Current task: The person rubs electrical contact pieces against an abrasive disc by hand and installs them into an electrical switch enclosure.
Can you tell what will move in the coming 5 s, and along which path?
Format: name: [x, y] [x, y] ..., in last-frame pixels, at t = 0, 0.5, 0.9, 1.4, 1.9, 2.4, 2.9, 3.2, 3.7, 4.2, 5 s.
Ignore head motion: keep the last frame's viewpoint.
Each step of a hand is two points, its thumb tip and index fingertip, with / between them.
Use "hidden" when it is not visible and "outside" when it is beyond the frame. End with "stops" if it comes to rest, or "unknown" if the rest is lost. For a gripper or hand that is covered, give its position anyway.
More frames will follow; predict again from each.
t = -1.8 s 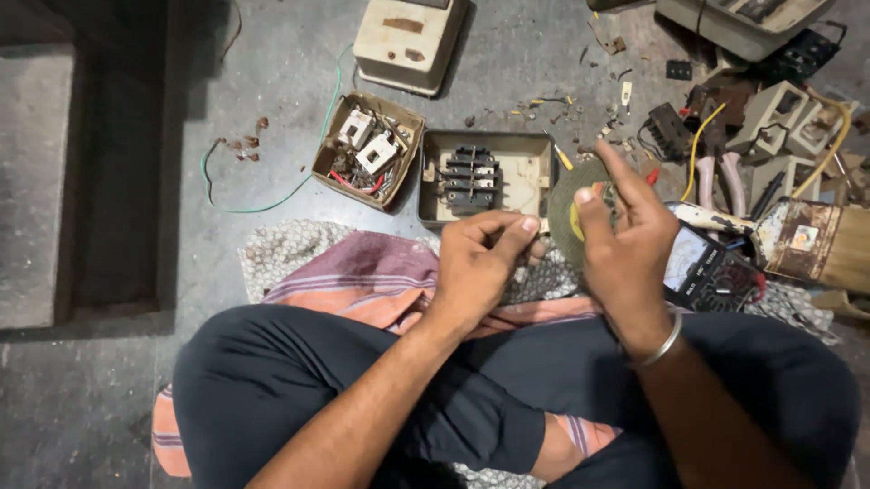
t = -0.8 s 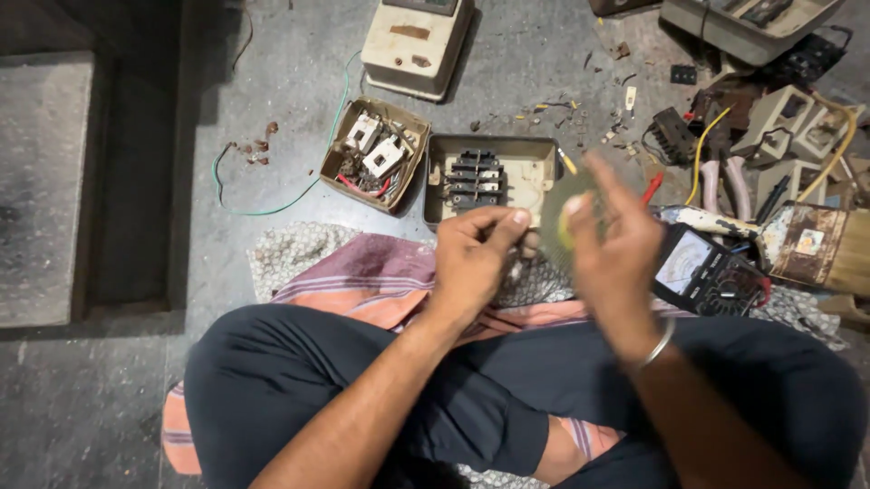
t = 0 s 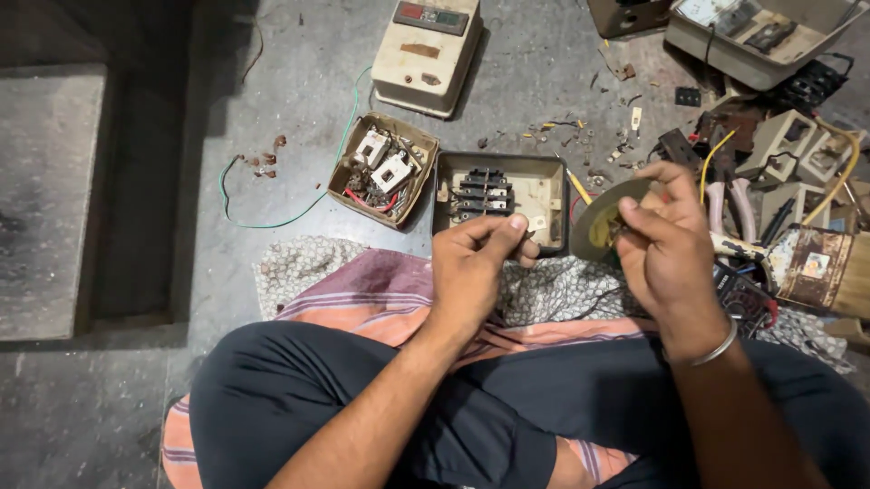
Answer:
green abrasive disc with yellow label: [610, 221] [586, 217] [622, 245] [569, 255] [545, 226] [550, 223] [547, 221] [551, 219] [660, 220] hidden hidden
small metal contact piece: [536, 223] [548, 229] [543, 229] [518, 199] [500, 177] [502, 177] [498, 179] [502, 180] [496, 177] hidden hidden
left hand: [519, 222]/[531, 236] [536, 228]/[545, 235] [533, 226]/[539, 240] [495, 191]/[499, 201] [472, 192]/[463, 179] [476, 192]/[466, 181] [474, 193]/[464, 180] [476, 192]/[467, 181] [473, 192]/[461, 173] [558, 171]/[569, 145] [547, 150]/[537, 142]
right hand: [629, 202]/[643, 169] [590, 199]/[611, 152] [617, 194]/[598, 211] [548, 208]/[543, 213] [514, 176]/[514, 178] [515, 176]/[516, 181] [509, 176]/[513, 180] [515, 173]/[526, 182] [632, 153]/[627, 159] [644, 196]/[633, 191] [631, 171]/[624, 168]

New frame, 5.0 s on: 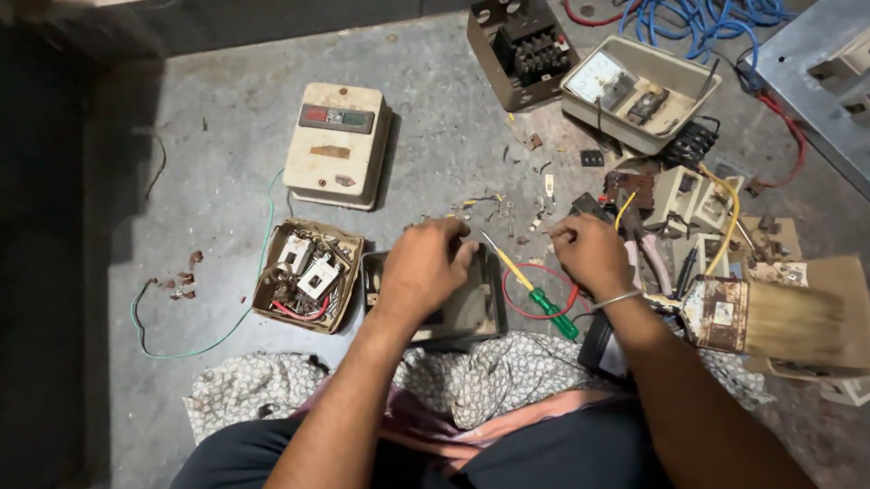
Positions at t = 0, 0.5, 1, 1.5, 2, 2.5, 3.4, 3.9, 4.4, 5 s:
green abrasive disc with yellow label: hidden hidden hidden [596, 300] [578, 259] [557, 242] [557, 266] [570, 253] [556, 278] [560, 283]
small metal contact piece: hidden [557, 248] [547, 233] [525, 246] [516, 233] [519, 242] hidden hidden [519, 246] [527, 250]
left hand: [474, 246]/[463, 236] [488, 247]/[477, 236] [485, 249]/[477, 240] [509, 246]/[518, 253] [504, 235]/[510, 240] [513, 243]/[518, 244] [512, 252]/[516, 258] [520, 263]/[523, 271] [509, 243]/[516, 249] [519, 250]/[525, 256]
right hand: [561, 236]/[554, 232] [563, 253]/[564, 239] [549, 232]/[550, 235] [540, 251]/[538, 252] [601, 208]/[565, 201] [564, 208]/[566, 197] [558, 224]/[568, 202] [570, 212]/[577, 194] [547, 242]/[547, 224] [554, 245]/[557, 227]

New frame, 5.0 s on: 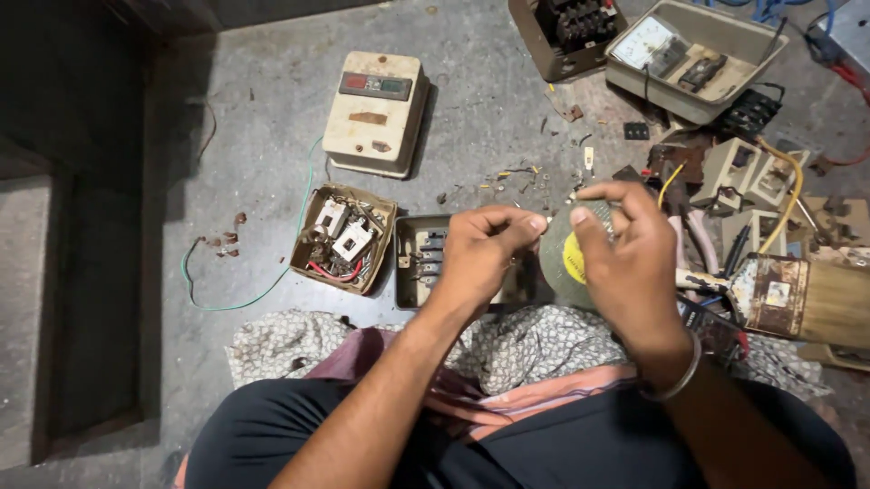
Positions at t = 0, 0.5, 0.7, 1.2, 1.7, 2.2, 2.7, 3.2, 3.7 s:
green abrasive disc with yellow label: [580, 254] [580, 247] [591, 231] [581, 251] [591, 257] [584, 249] [583, 253] [576, 267] [570, 268]
right hand: [575, 215]/[579, 197] [577, 207]/[583, 189] [595, 187]/[602, 173] [581, 208]/[590, 187] [592, 211]/[600, 188] [588, 205]/[596, 186] [585, 208]/[588, 191] [571, 225]/[574, 207] [563, 231]/[566, 213]

